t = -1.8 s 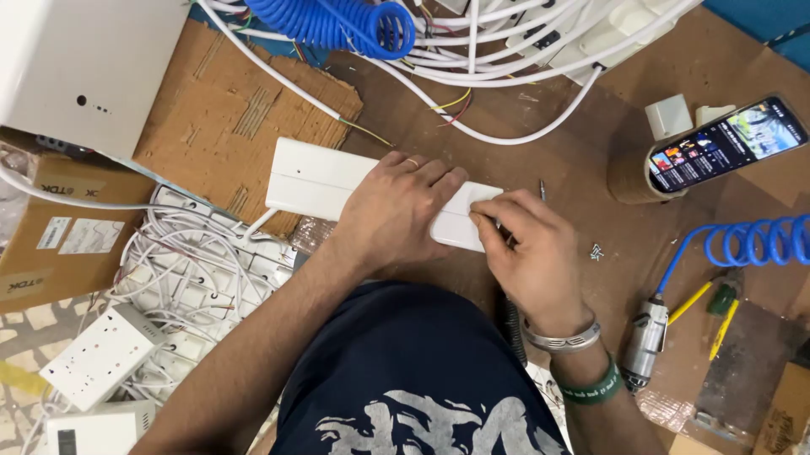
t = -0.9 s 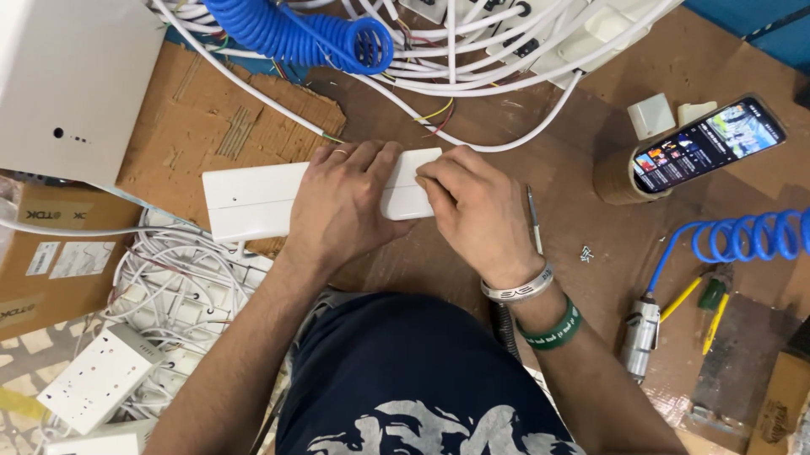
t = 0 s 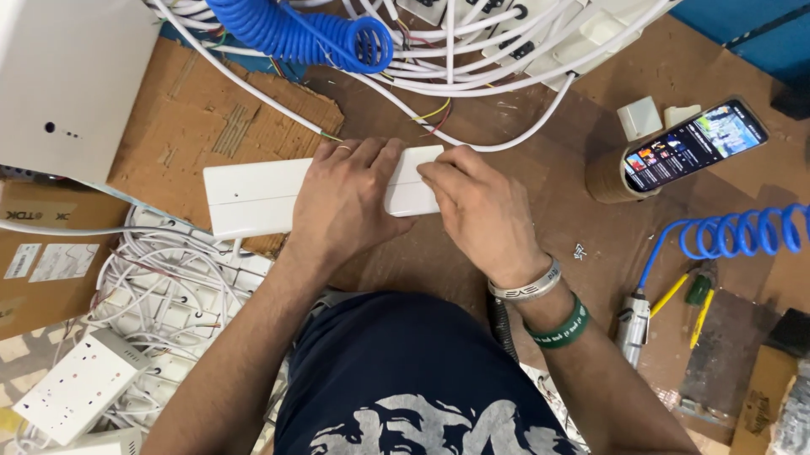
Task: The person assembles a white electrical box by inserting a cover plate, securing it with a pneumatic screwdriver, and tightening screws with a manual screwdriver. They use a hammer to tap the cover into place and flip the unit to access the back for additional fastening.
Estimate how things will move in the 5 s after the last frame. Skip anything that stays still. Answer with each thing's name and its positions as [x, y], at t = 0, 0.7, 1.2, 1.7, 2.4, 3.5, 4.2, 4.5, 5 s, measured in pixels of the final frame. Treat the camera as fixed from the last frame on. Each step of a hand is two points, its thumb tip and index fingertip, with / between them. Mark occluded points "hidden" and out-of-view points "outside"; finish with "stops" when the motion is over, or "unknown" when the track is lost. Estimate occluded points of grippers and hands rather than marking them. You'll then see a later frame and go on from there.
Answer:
silver pneumatic screwdriver with blue hose: [632, 330] [632, 330] [632, 330] [632, 330] [632, 330] [632, 330] [632, 330] [635, 335] [650, 346]
right hand: [428, 180]/[421, 176] [428, 182]/[429, 172] [430, 181]/[423, 176] [423, 185]/[419, 170] [428, 183]/[426, 178] [428, 183]/[432, 175] [528, 288]/[552, 275] [607, 306]/[660, 301] [666, 330]/[671, 311]

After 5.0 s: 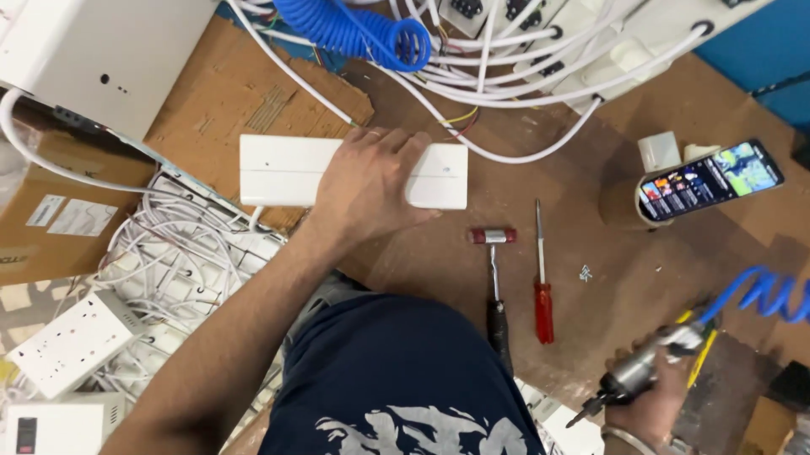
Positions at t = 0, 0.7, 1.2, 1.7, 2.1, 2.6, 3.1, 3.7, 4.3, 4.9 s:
silver pneumatic screwdriver with blue hose: [645, 367] [681, 180] [563, 108] [544, 109] [525, 103] [485, 93] [446, 89] [450, 100] [467, 94] [497, 82]
left hand: [430, 212]/[420, 137] [442, 220]/[438, 124] [450, 206]/[443, 149] [448, 205]/[441, 152] [448, 205]/[441, 153] [442, 219]/[437, 152] [436, 218]/[436, 156] [438, 217]/[438, 155] [442, 214]/[438, 153] [432, 217]/[440, 150]
right hand: [662, 354]/[669, 336] [592, 166]/[620, 115] [536, 97]/[544, 64] [522, 99]/[531, 68] [500, 111]/[505, 75] [468, 128]/[475, 84] [459, 137]/[474, 108] [455, 135]/[477, 111] [458, 133]/[487, 110] [452, 139]/[484, 116]

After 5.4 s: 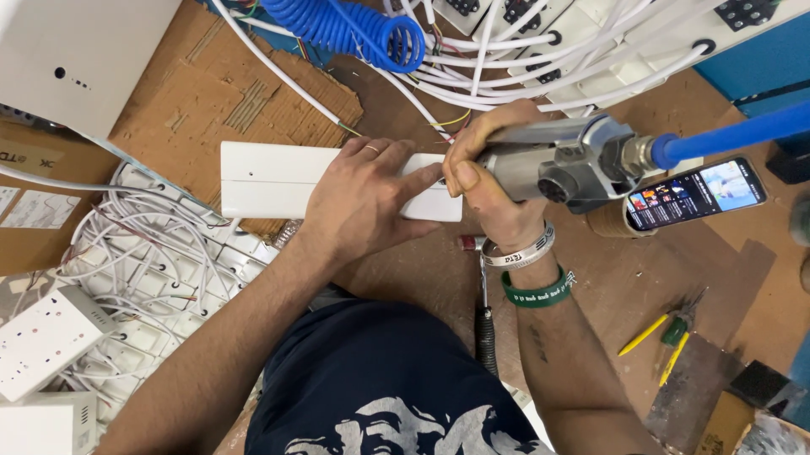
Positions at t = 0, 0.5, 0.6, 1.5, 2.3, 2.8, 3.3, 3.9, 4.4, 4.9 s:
silver pneumatic screwdriver with blue hose: [544, 164] [550, 163] [550, 164] [547, 166] [528, 169] [527, 168] [521, 152] [537, 148] [546, 141] [527, 142]
right hand: [455, 167]/[482, 136] [456, 166]/[490, 140] [459, 165]/[493, 141] [452, 189]/[474, 152] [437, 182]/[462, 173] [437, 178]/[458, 165] [420, 181]/[441, 117] [436, 172]/[467, 134] [445, 157]/[484, 132] [436, 157]/[469, 130]

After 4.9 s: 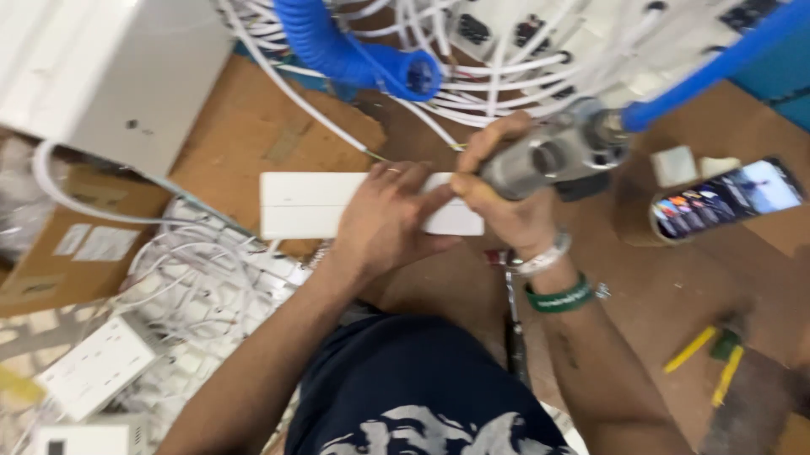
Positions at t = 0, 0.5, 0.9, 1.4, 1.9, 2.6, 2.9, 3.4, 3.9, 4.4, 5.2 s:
long white electrical box: [372, 205] [367, 197] [373, 196] [366, 186] [372, 183] [361, 211] [375, 211] stops
silver pneumatic screwdriver with blue hose: [538, 157] [529, 147] [537, 141] [448, 251] [477, 225] [338, 114] [382, 194] [341, 175] [361, 184] [365, 193] [362, 230]
left hand: [448, 248]/[451, 193] [450, 239]/[448, 185] [453, 235]/[452, 181] [425, 226]/[443, 180] [400, 234]/[397, 179] [274, 204]/[259, 178] [326, 283]/[320, 201] [326, 171]/[363, 167] [352, 177]/[375, 173] [368, 199]/[378, 189] [405, 277]/[395, 241]
right hand: [453, 176]/[482, 149] [440, 168]/[471, 149] [456, 165]/[476, 136] [382, 259]/[402, 254] [411, 222]/[417, 255] [264, 133]/[278, 126] [328, 225]/[357, 215] [371, 288]/[376, 198] [600, 287]/[617, 290] [605, 275]/[614, 280] [417, 269]/[436, 225]

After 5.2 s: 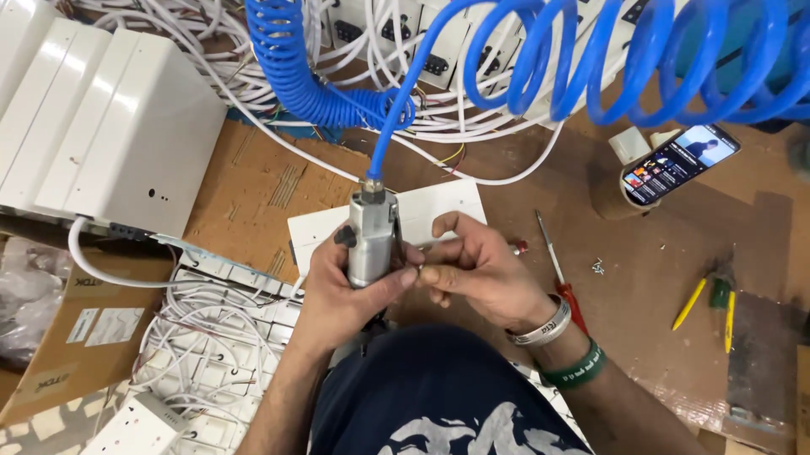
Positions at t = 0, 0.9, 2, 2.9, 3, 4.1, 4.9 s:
silver pneumatic screwdriver with blue hose: [371, 246] [406, 262] [447, 202] [517, 158] [516, 158] [513, 172] [524, 178]
small metal screw: [419, 268] hidden hidden [408, 285] [407, 286] [399, 286] [403, 276]
left hand: [416, 278]/[401, 250] [429, 308]/[429, 266] [449, 315]/[440, 291] [404, 294]/[387, 266] [404, 294]/[388, 266] [394, 300]/[387, 287] [394, 288]/[388, 275]
right hand: [424, 272]/[432, 232] [436, 284]/[406, 232] [432, 247]/[429, 182] [486, 160]/[475, 154] [483, 164]/[472, 153] [479, 175]/[462, 149] [476, 183]/[470, 153]

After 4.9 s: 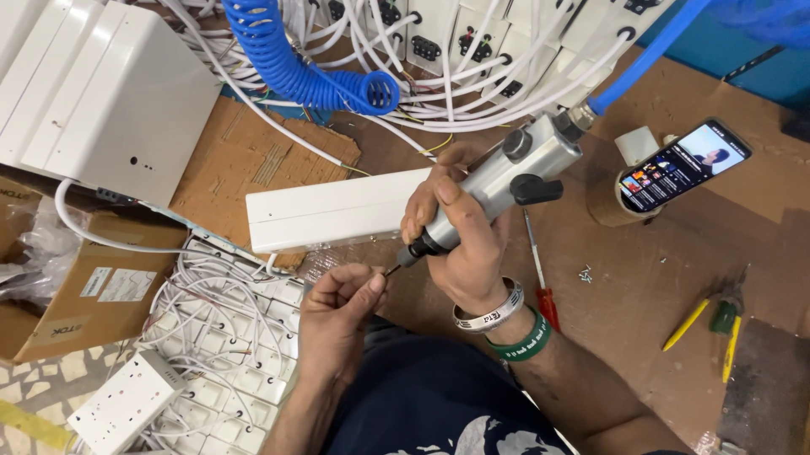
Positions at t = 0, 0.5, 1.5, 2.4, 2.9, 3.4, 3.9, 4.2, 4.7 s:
long white electrical box: [344, 210] [344, 210] [344, 210] [344, 210] [344, 210] [344, 210] [343, 225] [357, 229] [401, 223]
silver pneumatic screwdriver with blue hose: [496, 187] [482, 189] [462, 186] [361, 192] [354, 183] [284, 147] [236, 160] [254, 179] [329, 175]
small metal screw: [383, 274] [388, 273] [378, 268] [314, 275] [307, 280] [266, 234] [248, 231] [214, 252] [263, 240]
left hand: [373, 286]/[369, 272] [372, 282]/[367, 257] [363, 277]/[356, 258] [307, 285]/[312, 282] [305, 295]/[307, 287] [268, 240]/[260, 239] [258, 234]/[248, 231] [311, 270]/[241, 208] [351, 244]/[302, 206]
right hand: [443, 189]/[441, 156] [437, 192]/[430, 158] [434, 184]/[415, 152] [315, 201]/[300, 164] [291, 207]/[282, 150] [227, 169]/[232, 138] [187, 188]/[192, 158] [203, 214]/[209, 180] [273, 196]/[280, 161]

